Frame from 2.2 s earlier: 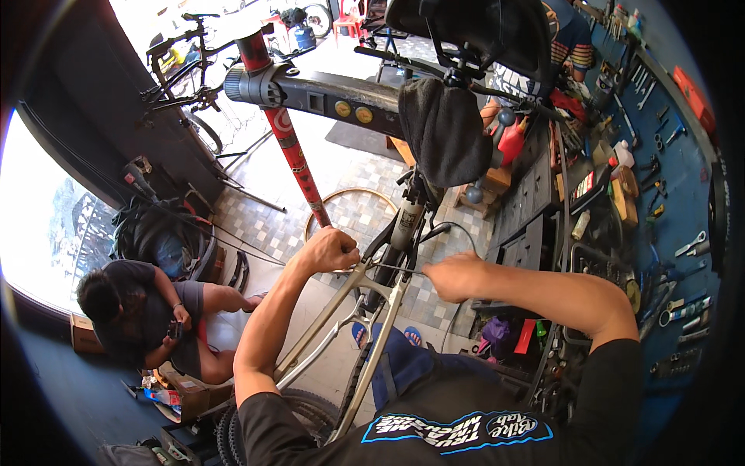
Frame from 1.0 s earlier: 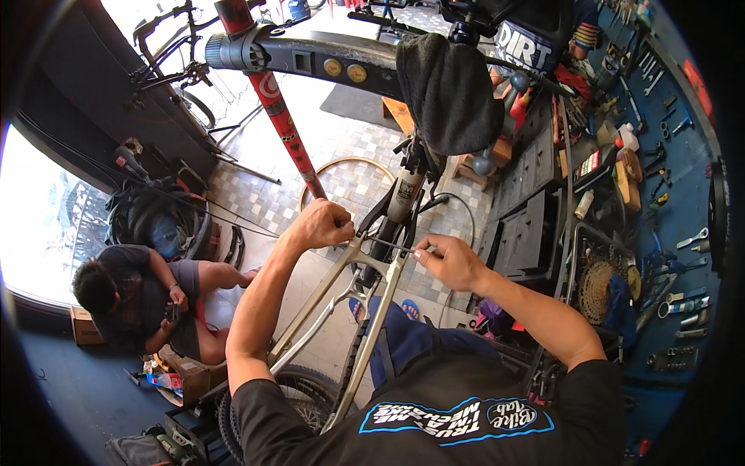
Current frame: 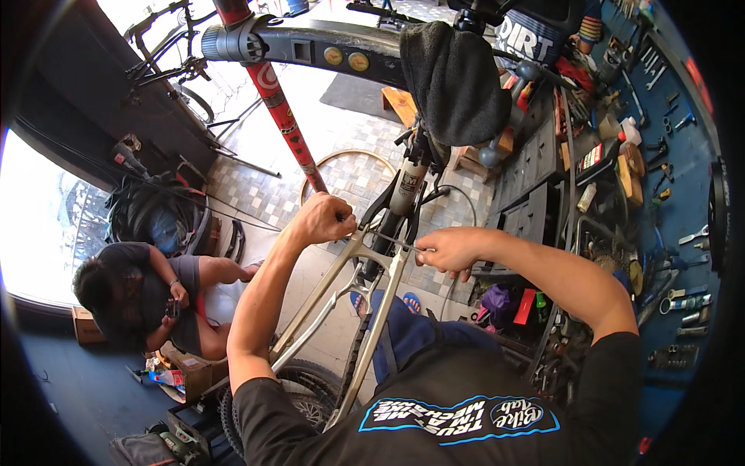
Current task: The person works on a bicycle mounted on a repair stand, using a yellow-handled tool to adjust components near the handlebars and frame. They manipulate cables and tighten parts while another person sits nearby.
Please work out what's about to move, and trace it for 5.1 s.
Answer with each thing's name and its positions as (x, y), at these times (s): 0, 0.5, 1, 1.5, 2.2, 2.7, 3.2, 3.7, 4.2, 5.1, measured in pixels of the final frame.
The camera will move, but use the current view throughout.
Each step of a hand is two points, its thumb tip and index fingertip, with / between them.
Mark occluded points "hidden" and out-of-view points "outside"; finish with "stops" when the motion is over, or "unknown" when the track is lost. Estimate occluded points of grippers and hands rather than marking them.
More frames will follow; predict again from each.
long L-shaped hex key: (417, 248) (415, 242) (420, 251) (420, 255) (431, 253) (423, 251) (418, 248) (420, 253) (418, 252) (451, 221)
right hand: (423, 261)/(422, 265) (435, 261)/(429, 231) (424, 254)/(410, 261) (430, 264)/(428, 255) (445, 268)/(446, 257) (441, 259)/(435, 246) (436, 261)/(426, 245) (432, 265)/(421, 257) (425, 248)/(412, 259) (428, 247)/(420, 247)

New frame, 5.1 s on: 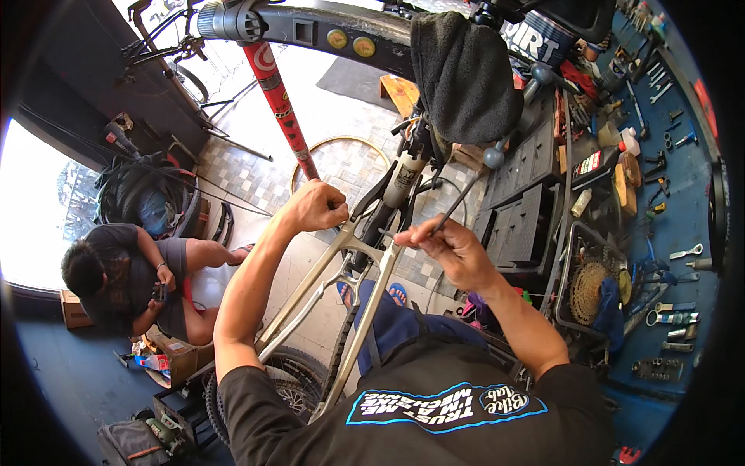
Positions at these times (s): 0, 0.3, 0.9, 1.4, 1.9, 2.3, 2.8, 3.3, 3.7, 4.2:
long L-shaped hex key: (445, 218) (408, 232) (399, 222) (401, 236) (396, 241) (395, 238) (411, 221) (419, 246) (416, 244) (410, 246)
right hand: (420, 243)/(412, 243) (394, 242)/(388, 243) (392, 235)/(384, 233) (391, 241)/(386, 242) (391, 249)/(383, 248) (392, 251)/(376, 252) (436, 231)/(415, 252) (425, 253)/(437, 254) (422, 251)/(432, 250) (420, 259)/(422, 247)

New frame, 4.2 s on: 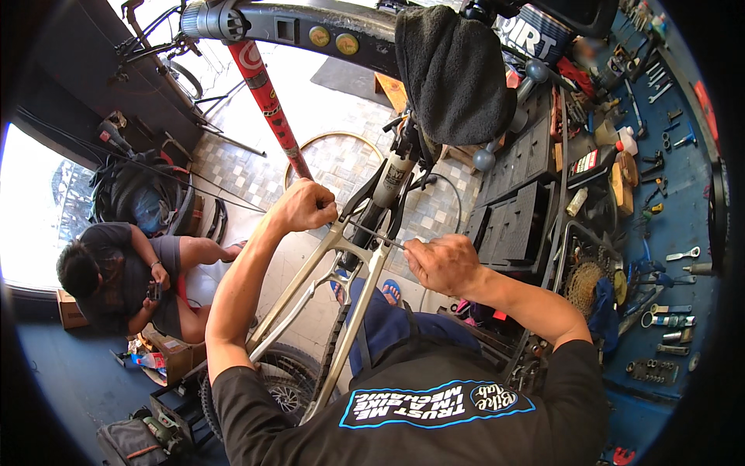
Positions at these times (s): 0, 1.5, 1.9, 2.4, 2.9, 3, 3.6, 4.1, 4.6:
yellow-handled folding hex tool: hidden (314, 233) (310, 223) (310, 212) (308, 212) (310, 212) (317, 215) (323, 216) (326, 226)
left hand: (327, 209)/(317, 210) (330, 201)/(326, 213) (327, 194)/(312, 212) (295, 174)/(309, 210) (299, 178)/(325, 209) (299, 177)/(325, 205) (319, 187)/(322, 205) (319, 189)/(324, 207) (321, 214)/(329, 236)
right hand: (411, 259)/(412, 247) (412, 258)/(421, 276) (406, 258)/(415, 272) (401, 260)/(413, 268) (400, 261)/(412, 269) (400, 261)/(412, 269) (402, 262)/(411, 277) (404, 271)/(413, 281) (398, 267)/(412, 279)

